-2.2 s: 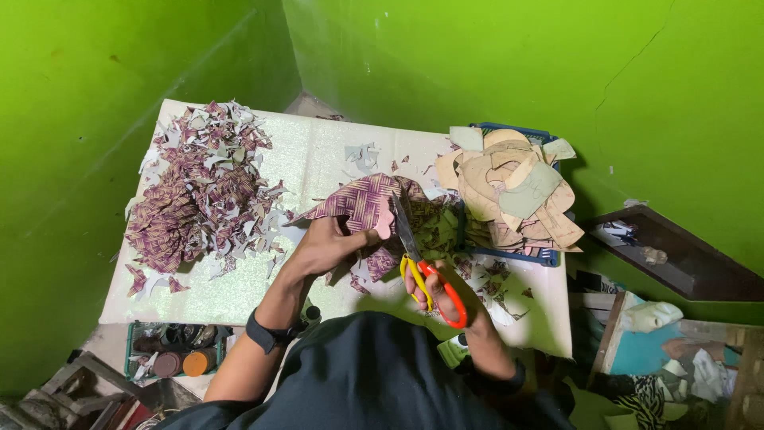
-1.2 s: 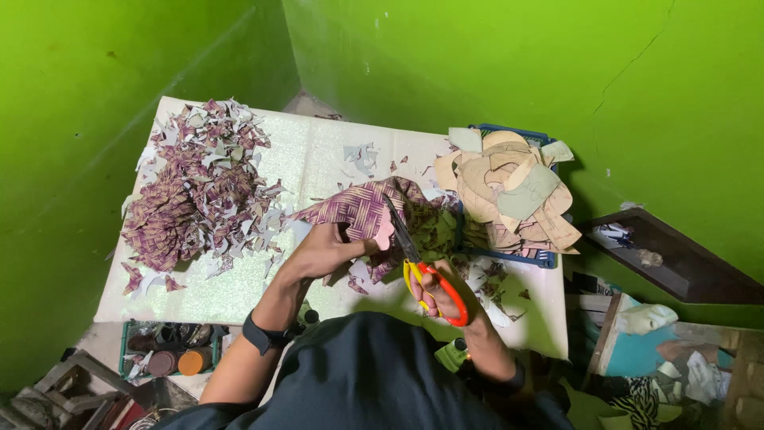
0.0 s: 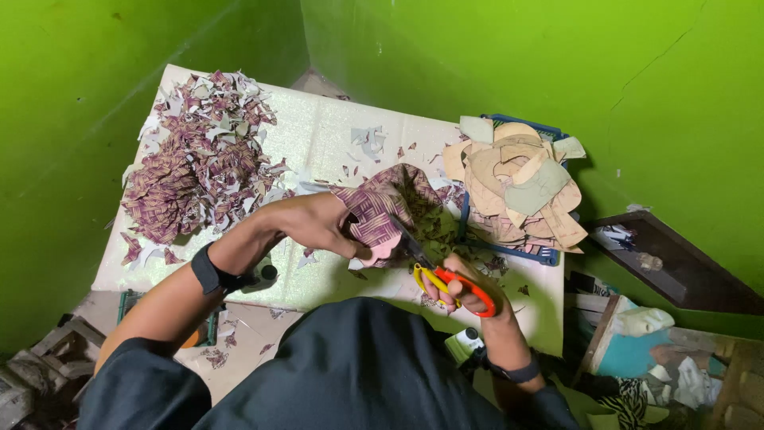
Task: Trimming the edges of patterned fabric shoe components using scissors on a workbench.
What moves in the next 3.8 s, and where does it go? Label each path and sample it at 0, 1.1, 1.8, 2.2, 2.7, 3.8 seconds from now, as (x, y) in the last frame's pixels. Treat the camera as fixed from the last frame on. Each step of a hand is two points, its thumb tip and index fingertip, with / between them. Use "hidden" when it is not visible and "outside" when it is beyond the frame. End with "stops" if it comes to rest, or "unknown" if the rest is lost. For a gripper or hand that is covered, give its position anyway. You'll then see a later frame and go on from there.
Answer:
scissors with red and yellow handles: (430, 266) (438, 273) (433, 273) (436, 272) (448, 277) (414, 191)
small pink template with patterned fabric piece: (382, 250) (361, 280) (363, 275) (366, 273) (370, 252) (365, 217)
large purple patterned fabric: (388, 210) (402, 221) (404, 219) (402, 220) (393, 218) (369, 231)
left hand: (363, 256)/(379, 235) (342, 275)/(367, 270) (345, 269)/(360, 260) (349, 272)/(372, 266) (344, 256)/(380, 238) (357, 227)/(358, 202)
right hand: (465, 288)/(434, 291) (457, 321)/(465, 277) (462, 322)/(444, 276) (445, 302)/(455, 284) (444, 290)/(455, 294) (378, 213)/(397, 209)

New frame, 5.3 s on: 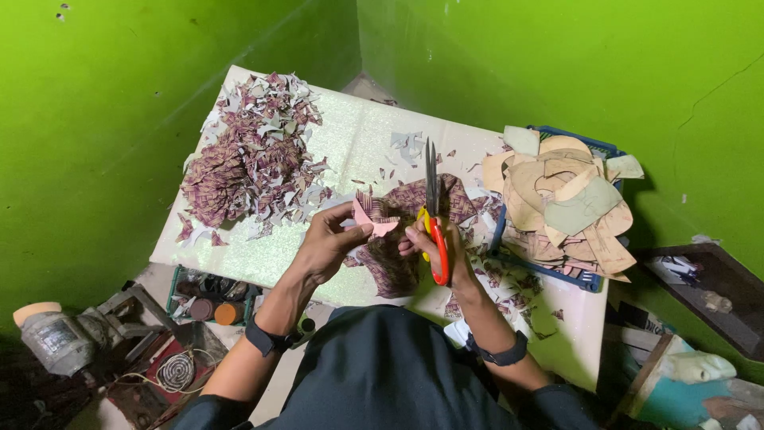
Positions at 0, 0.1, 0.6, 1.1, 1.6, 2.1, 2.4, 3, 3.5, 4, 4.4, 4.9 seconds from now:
scissors with red and yellow handles: (432, 216) (430, 215) (421, 269) (367, 252) (319, 252) (299, 246) (289, 235) (273, 223) (330, 198) (298, 184) (300, 188) (292, 183)
small pink template with patterned fabric piece: (374, 222) (373, 222) (344, 210) (309, 204) (271, 209) (248, 214) (241, 202) (247, 189) (255, 170) (229, 162) (236, 169) (234, 168)
left hand: (368, 227)/(373, 209) (367, 229)/(371, 208) (340, 214)/(347, 193) (306, 205)/(315, 185) (265, 218)/(278, 172) (241, 218)/(249, 154) (236, 209)/(237, 140) (243, 197)/(229, 124) (250, 176)/(239, 118) (222, 169)/(205, 112) (221, 167)/(233, 130) (218, 165)/(227, 164)
right hand: (412, 230)/(419, 230) (410, 229)/(415, 232) (434, 275)/(426, 292) (380, 264)/(373, 279) (321, 264)/(322, 278) (290, 268)/(310, 268) (271, 253)/(304, 261) (254, 240)/(280, 255) (295, 209)/(302, 219) (261, 182)/(272, 185) (257, 182)/(271, 189) (249, 181)/(265, 183)

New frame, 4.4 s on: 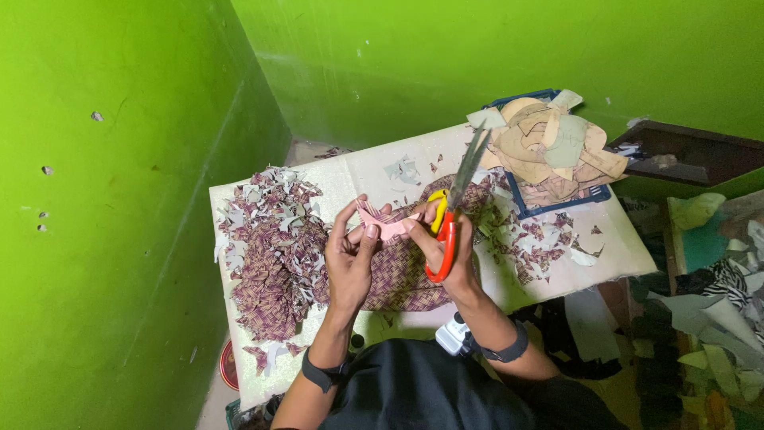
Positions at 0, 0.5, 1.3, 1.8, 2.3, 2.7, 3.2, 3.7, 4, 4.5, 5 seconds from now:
scissors with red and yellow handles: (451, 207) (446, 206) (440, 209) (453, 212) (432, 217) (440, 214) (443, 212) (454, 218) (441, 231) (467, 219) (454, 224)
small pink template with patterned fabric piece: (386, 225) (380, 226) (384, 228) (395, 233) (402, 245) (408, 251) (399, 235) (392, 221) (370, 190) (403, 215) (394, 225)
left hand: (376, 228)/(362, 197) (360, 233)/(364, 230) (377, 232)/(372, 229) (383, 239)/(379, 232) (398, 260)/(397, 237) (396, 265)/(403, 242) (391, 255)/(389, 227) (391, 251)/(384, 219) (379, 223)/(355, 193) (398, 240)/(360, 205) (397, 236)/(363, 188)
right hand: (408, 225)/(426, 222) (404, 227)/(420, 220) (401, 237)/(418, 225) (415, 227)/(433, 218) (404, 235)/(420, 228) (409, 233)/(427, 227) (410, 240)/(429, 230) (417, 240)/(437, 232) (408, 248)/(423, 239) (420, 229)/(443, 222) (416, 234)/(435, 228)

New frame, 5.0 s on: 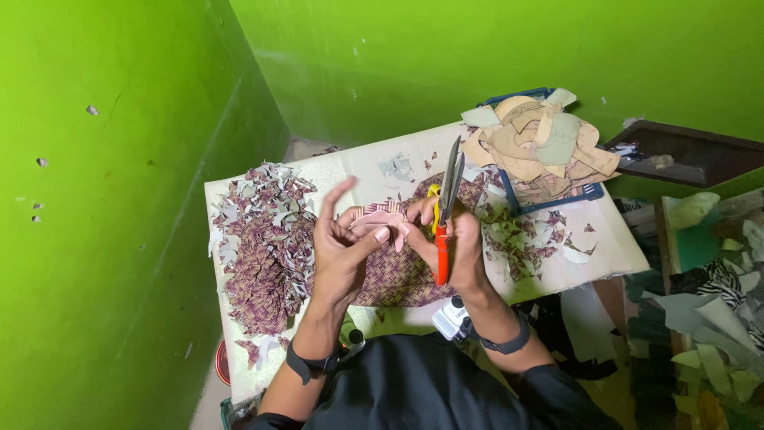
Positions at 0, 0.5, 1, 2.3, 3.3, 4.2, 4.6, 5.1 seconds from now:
scissors with red and yellow handles: (443, 219) (436, 217) (429, 223) (410, 251) (413, 244) (419, 248) (425, 245) (417, 251)
small pink template with patterned fabric piece: (383, 219) (379, 216) (356, 202) (350, 192) (355, 191) (369, 201) (366, 202) (371, 205)
left hand: (385, 229)/(353, 181) (386, 223)/(382, 214) (364, 209)/(354, 198) (359, 196)/(346, 186) (368, 200)/(355, 187) (379, 213)/(372, 195) (377, 211)/(371, 195) (382, 217)/(376, 201)
right hand: (404, 229)/(424, 222) (404, 230)/(422, 222) (403, 239)/(419, 232) (404, 270)/(399, 251) (408, 273)/(411, 264) (420, 276)/(411, 263) (428, 277)/(418, 273) (418, 279)/(415, 271)

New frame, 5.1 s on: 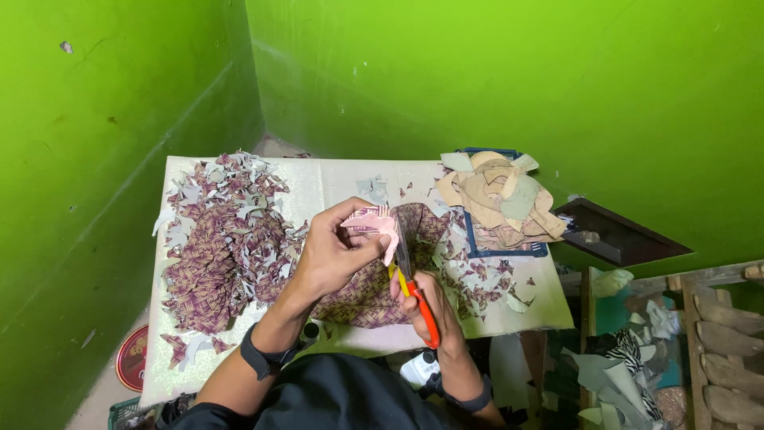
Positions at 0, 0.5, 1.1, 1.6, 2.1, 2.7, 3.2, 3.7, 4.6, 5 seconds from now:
scissors with red and yellow handles: (408, 277) (411, 273) (458, 257) (439, 268) (409, 281) (408, 279) (411, 277) (456, 267) (412, 289) (402, 285)
small pink template with patterned fabric piece: (377, 225) (379, 226) (391, 252) (385, 227) (392, 227) (382, 226) (391, 233) (399, 266) (387, 246) (383, 247)
left hand: (386, 239)/(383, 221) (388, 242)/(384, 226) (392, 271)/(392, 256) (387, 239)/(383, 233) (391, 239)/(385, 231) (384, 237)/(379, 227) (395, 246)/(388, 239) (392, 280)/(393, 271) (386, 240)/(385, 233) (383, 240)/(381, 231)
right hand: (411, 305)/(398, 296) (398, 296)/(399, 300) (407, 263)/(426, 260) (413, 276)/(421, 272) (406, 310)/(388, 288) (411, 310)/(404, 304) (416, 315)/(398, 301) (411, 278)/(424, 271) (414, 311)/(395, 301) (397, 306)/(392, 298)

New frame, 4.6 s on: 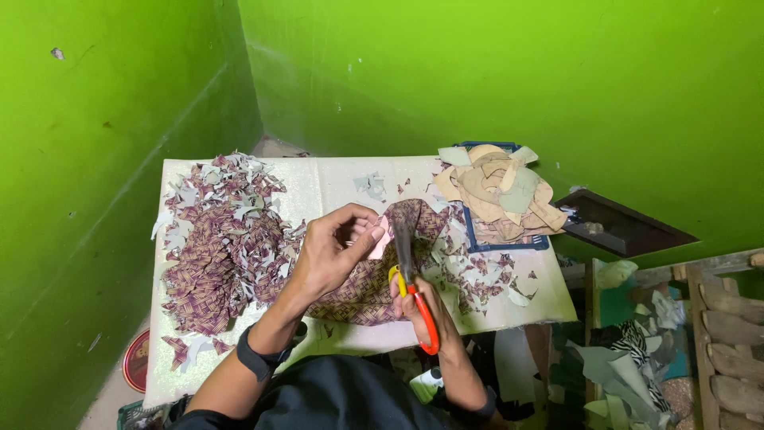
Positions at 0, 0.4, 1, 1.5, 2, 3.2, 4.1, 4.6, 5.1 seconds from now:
scissors with red and yellow handles: (408, 281) (399, 277) (398, 275) (406, 267) (433, 255) (496, 228) (523, 207) (539, 209) (524, 243)
small pink template with patterned fabric piece: (381, 239) (377, 240) (380, 236) (378, 239) (385, 274) (456, 224) (478, 209) (495, 200) (550, 166)
left hand: (379, 233)/(378, 225) (377, 233)/(374, 224) (378, 231)/(376, 224) (378, 231)/(377, 224) (382, 270)/(382, 260) (449, 227)/(437, 213) (488, 221)/(478, 192) (507, 213)/(503, 180) (540, 188)/(563, 147)
right hand: (410, 303)/(393, 293) (393, 299)/(390, 291) (401, 301)/(389, 299) (400, 289)/(391, 289) (396, 271)/(410, 267) (461, 232)/(478, 229) (494, 218)/(504, 215) (506, 221)/(514, 218) (536, 257)/(499, 241)

